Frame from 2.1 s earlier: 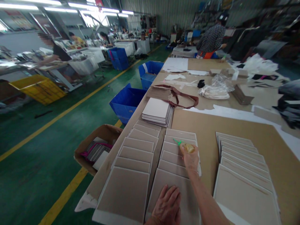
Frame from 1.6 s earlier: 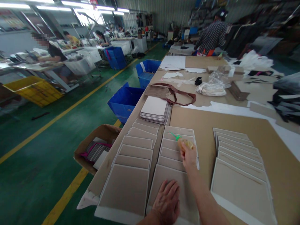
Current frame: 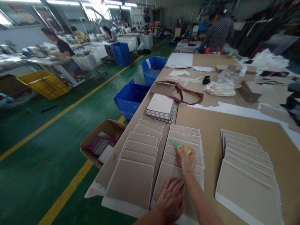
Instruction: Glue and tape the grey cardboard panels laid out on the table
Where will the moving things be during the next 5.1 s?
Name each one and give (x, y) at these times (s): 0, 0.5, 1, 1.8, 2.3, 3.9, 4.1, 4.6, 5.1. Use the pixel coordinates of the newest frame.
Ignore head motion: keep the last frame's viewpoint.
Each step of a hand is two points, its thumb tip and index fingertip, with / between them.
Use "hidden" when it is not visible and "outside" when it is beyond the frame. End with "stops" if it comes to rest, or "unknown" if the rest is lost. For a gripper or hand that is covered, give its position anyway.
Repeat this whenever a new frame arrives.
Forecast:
glue bottle with green nozzle: (185, 150) (223, 177) (220, 182) (194, 167) (186, 165) (181, 175) (183, 176) (226, 219) (208, 206)
left hand: (185, 202)/(187, 187) (186, 210)/(185, 190) (166, 201)/(171, 193) (167, 203)/(171, 193) (167, 204)/(171, 194) (167, 202)/(171, 194) stops
right hand: (180, 148)/(187, 148) (218, 174)/(223, 176) (216, 178)/(224, 180) (189, 166)/(195, 164) (182, 163)/(188, 163) (177, 174)/(185, 172) (181, 175)/(186, 174) (219, 215)/(228, 218) unknown

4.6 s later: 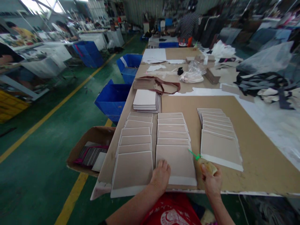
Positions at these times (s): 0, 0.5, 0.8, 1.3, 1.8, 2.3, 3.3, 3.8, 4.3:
glue bottle with green nozzle: (208, 166) (196, 163) (189, 161) (174, 160) (172, 151) (159, 120) (150, 117) (145, 116) (139, 114)
left hand: (165, 173)/(169, 167) (166, 173)/(169, 167) (166, 174)/(169, 167) (167, 174)/(169, 168) (134, 173)/(138, 165) (127, 172)/(133, 163) stops

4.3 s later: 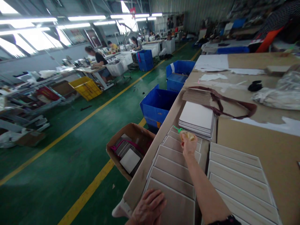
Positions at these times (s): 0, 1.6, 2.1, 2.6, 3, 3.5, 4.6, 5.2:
glue bottle with green nozzle: (187, 136) (186, 145) (181, 140) (214, 176) (205, 168) (183, 151) hidden (187, 170)
right hand: (183, 134)/(189, 135) (182, 143)/(190, 142) (177, 138)/(185, 138) (208, 172)/(220, 174) (198, 165)/(210, 166) (178, 149)/(187, 149) unknown

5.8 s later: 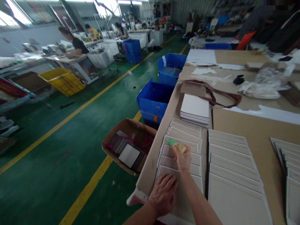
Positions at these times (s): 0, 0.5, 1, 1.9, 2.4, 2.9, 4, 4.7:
glue bottle with green nozzle: (180, 148) (220, 180) (210, 177) (201, 174) (221, 196) (220, 196) (181, 178) (225, 219)
left hand: (172, 196)/(180, 184) (173, 195)/(179, 184) (174, 196)/(179, 184) (175, 196)/(178, 186) (165, 196)/(170, 185) (158, 197)/(164, 185) stops
right hand: (176, 146)/(182, 145) (215, 176)/(225, 179) (206, 174)/(216, 175) (198, 171)/(204, 171) (216, 192)/(226, 193) (215, 193)/(226, 194) (179, 178)/(185, 175) (220, 216)/(231, 214)

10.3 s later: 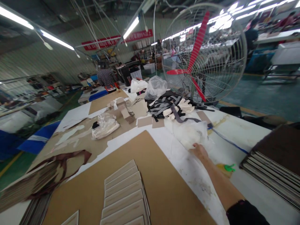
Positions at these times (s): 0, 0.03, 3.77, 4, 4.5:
bundle of cream fabric strips: (191, 139) (191, 139) (174, 207) outside outside
right hand: (192, 150)/(192, 147) (191, 150)/(192, 148) (174, 200)/(173, 217) outside outside

